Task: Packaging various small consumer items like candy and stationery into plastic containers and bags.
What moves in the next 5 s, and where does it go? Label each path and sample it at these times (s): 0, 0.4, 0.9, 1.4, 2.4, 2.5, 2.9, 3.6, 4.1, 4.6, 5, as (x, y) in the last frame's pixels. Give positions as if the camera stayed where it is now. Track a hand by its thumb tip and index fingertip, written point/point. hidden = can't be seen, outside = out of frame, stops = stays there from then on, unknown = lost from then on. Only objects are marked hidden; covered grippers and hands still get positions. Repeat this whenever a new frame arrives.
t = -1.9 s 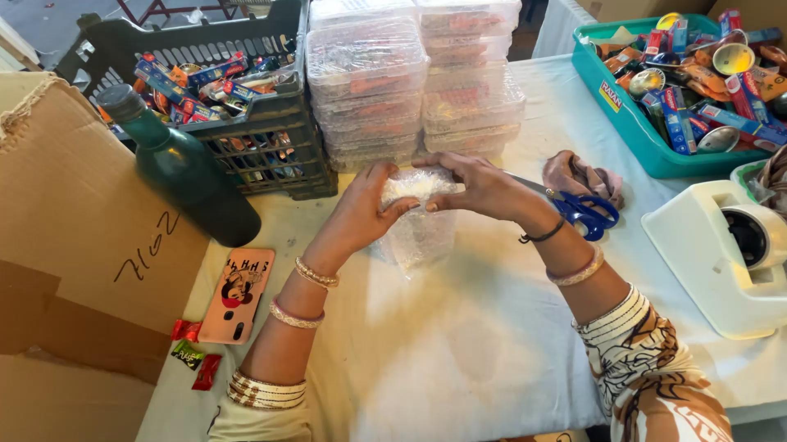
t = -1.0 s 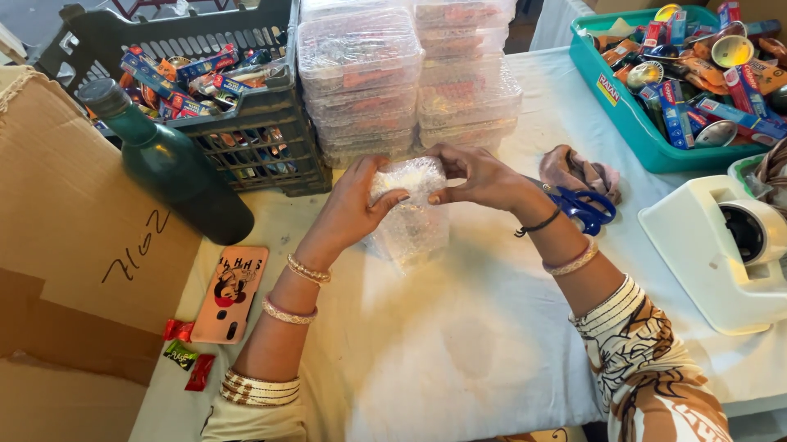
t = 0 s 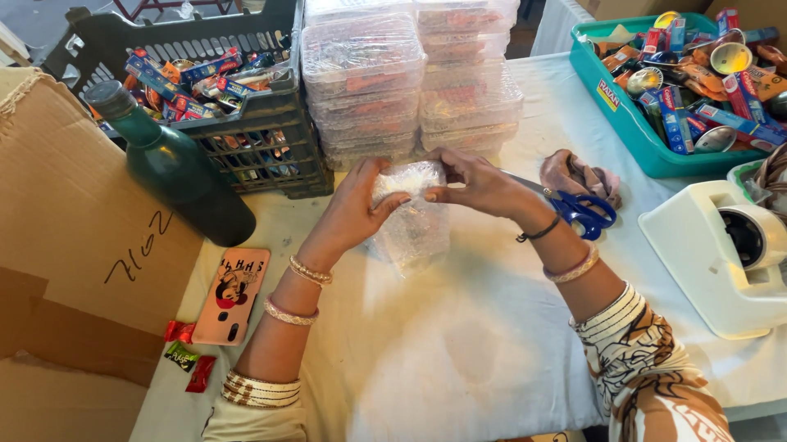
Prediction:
left hand: (407, 197)/(388, 166) (404, 210)/(399, 165) (397, 198)/(393, 175) (398, 196)/(393, 172) (385, 198)/(399, 184) (386, 198)/(400, 183) (411, 193)/(393, 164) (410, 200)/(390, 166) (411, 202)/(393, 169) (406, 192)/(387, 165) (407, 193)/(388, 167)
right hand: (426, 197)/(425, 166) (406, 196)/(404, 160) (407, 186)/(407, 161) (408, 186)/(407, 161) (406, 184)/(407, 161) (406, 186)/(406, 161) (407, 194)/(403, 165) (416, 199)/(402, 162) (421, 203)/(405, 162) (612, 196)/(619, 161) (756, 269)/(780, 267)

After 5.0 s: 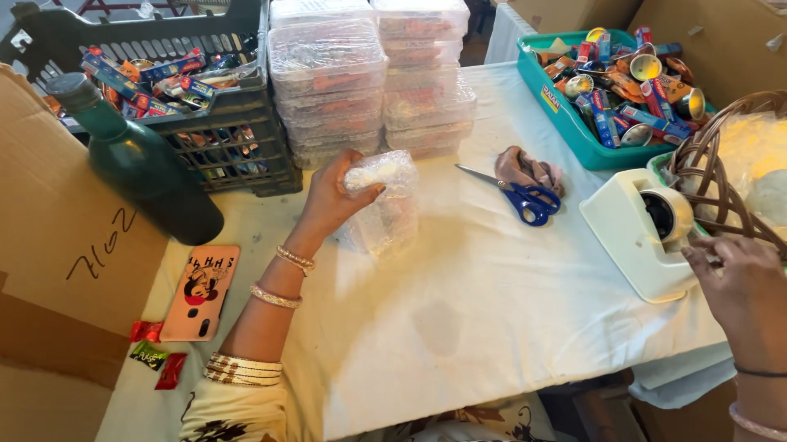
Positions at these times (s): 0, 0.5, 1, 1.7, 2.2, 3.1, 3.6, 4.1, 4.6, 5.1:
bubble-wrapped plastic container: (382, 203) (381, 204) (382, 205) (386, 206) (388, 201) (383, 200) (388, 198) (394, 204) (402, 201) (364, 148)
strip of clear tape: (689, 247) (696, 241) (715, 239) (715, 273) hidden hidden hidden hidden hidden hidden
left hand: (382, 188)/(363, 164) (382, 189)/(362, 165) (382, 190)/(361, 166) (387, 190)/(365, 166) (388, 186)/(367, 161) (387, 189)/(387, 150) (396, 193)/(388, 149) (400, 189)/(385, 161) (393, 192)/(388, 157) (323, 143)/(308, 127)
right hand: (686, 252)/(704, 249) (700, 250)/(711, 254) (736, 252)/(735, 260) (727, 286)/(728, 294) (652, 269)/(660, 267) (396, 188)/(406, 178) (397, 182)/(412, 160) (400, 195)/(399, 148) (400, 194)/(402, 152) (417, 200)/(435, 206)

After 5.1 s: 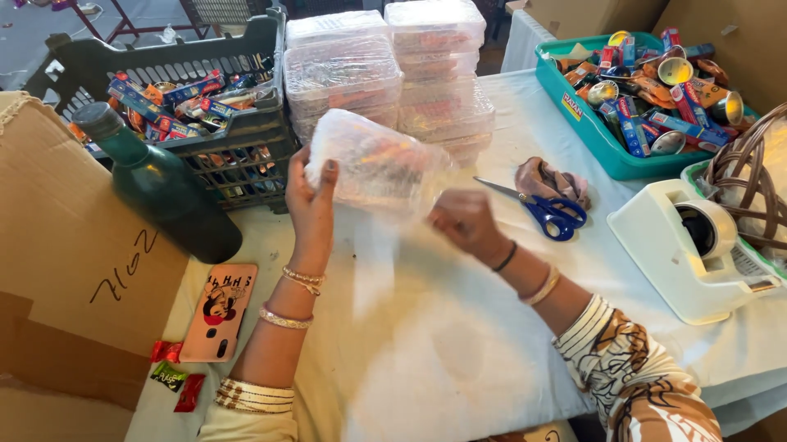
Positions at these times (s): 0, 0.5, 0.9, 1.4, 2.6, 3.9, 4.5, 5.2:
bubble-wrapped plastic container: (375, 166) (411, 153) (405, 202) (407, 207) (414, 219) (414, 216) (408, 217) (386, 229)
left hand: (334, 163)/(319, 147) (371, 196)/(363, 185) (398, 210)/(374, 171) (408, 212)/(385, 169) (404, 201)/(388, 192) (393, 204)/(376, 192) (393, 205)/(367, 167) (384, 227)/(371, 161)
right hand: (430, 217)/(448, 223) (443, 183)/(444, 162) (428, 212)/(430, 163) (448, 169)/(445, 164) (444, 176)/(448, 163) (456, 186)/(469, 178) (428, 218)/(425, 154) (438, 190)/(435, 177)

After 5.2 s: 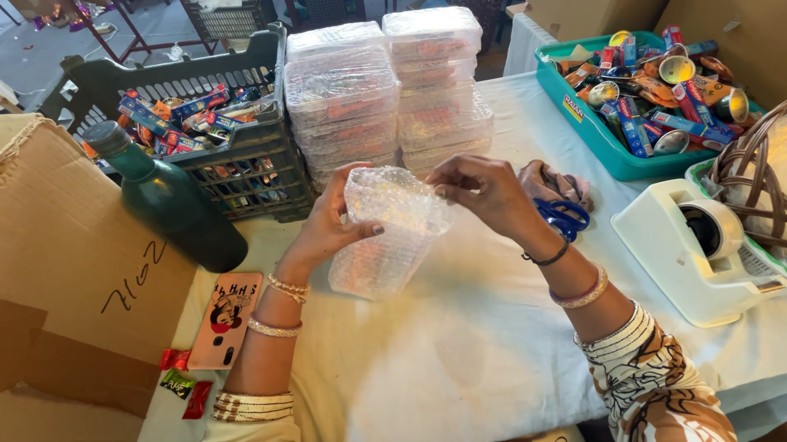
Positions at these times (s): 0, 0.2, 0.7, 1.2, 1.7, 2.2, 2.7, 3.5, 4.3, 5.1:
bubble-wrapped plastic container: (386, 233) (386, 215) (394, 209) (394, 209) (395, 210) (400, 207) (402, 209) (401, 210) (407, 209) (403, 217)
left hand: (384, 231)/(370, 166) (381, 214)/(360, 159) (388, 203)/(370, 172) (398, 214)/(385, 168) (394, 200)/(381, 193) (408, 210)/(379, 158) (413, 212)/(377, 153) (410, 202)/(374, 153) (397, 210)/(377, 187) (388, 213)/(383, 203)
right hand: (437, 193)/(434, 181) (440, 184)/(442, 152) (444, 209)/(428, 172) (434, 193)/(428, 188) (421, 192)/(423, 168) (414, 201)/(425, 160) (420, 207)/(416, 188) (417, 213)/(433, 187) (419, 202)/(437, 180) (417, 212)/(417, 181)

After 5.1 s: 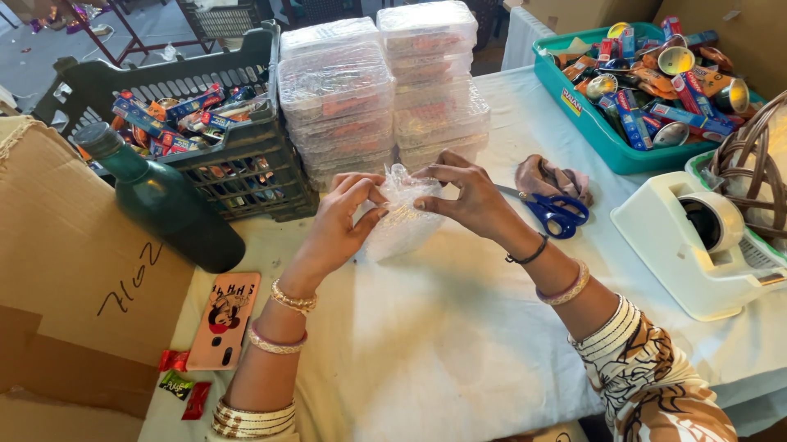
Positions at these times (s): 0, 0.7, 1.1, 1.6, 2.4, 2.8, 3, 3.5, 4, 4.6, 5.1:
left hand: (385, 210)/(381, 200) (374, 208)/(384, 205) (380, 209)/(373, 175) (380, 209)/(358, 186) (381, 202)/(374, 196) (382, 208)/(378, 178) (381, 207)/(380, 183) (380, 209)/(384, 185) (389, 205)/(386, 181) (375, 211)/(389, 197) (373, 209)/(384, 197)
right hand: (415, 208)/(415, 176) (412, 205)/(412, 193) (409, 202)/(413, 175) (416, 201)/(420, 182) (413, 190)/(419, 177) (414, 197)/(412, 154) (413, 197)/(408, 179) (411, 203)/(407, 188) (415, 205)/(405, 175) (412, 206)/(407, 199) (416, 215)/(408, 197)

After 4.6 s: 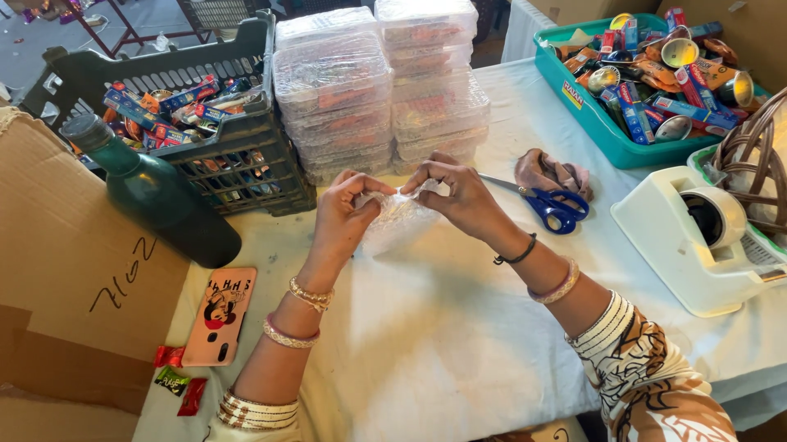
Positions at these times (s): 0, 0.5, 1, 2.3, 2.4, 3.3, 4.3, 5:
left hand: (375, 206)/(389, 192) (373, 205)/(384, 192) (376, 230)/(386, 188) (368, 215)/(386, 189) (369, 213)/(388, 190) (398, 210)/(416, 175) (389, 212)/(416, 182) (390, 212)/(410, 183)
right hand: (412, 201)/(407, 194) (417, 211)/(408, 192) (412, 220)/(402, 190) (415, 202)/(407, 183) (416, 200)/(408, 182) (421, 199)/(423, 164) (443, 171)/(437, 163) (667, 214)/(676, 216)

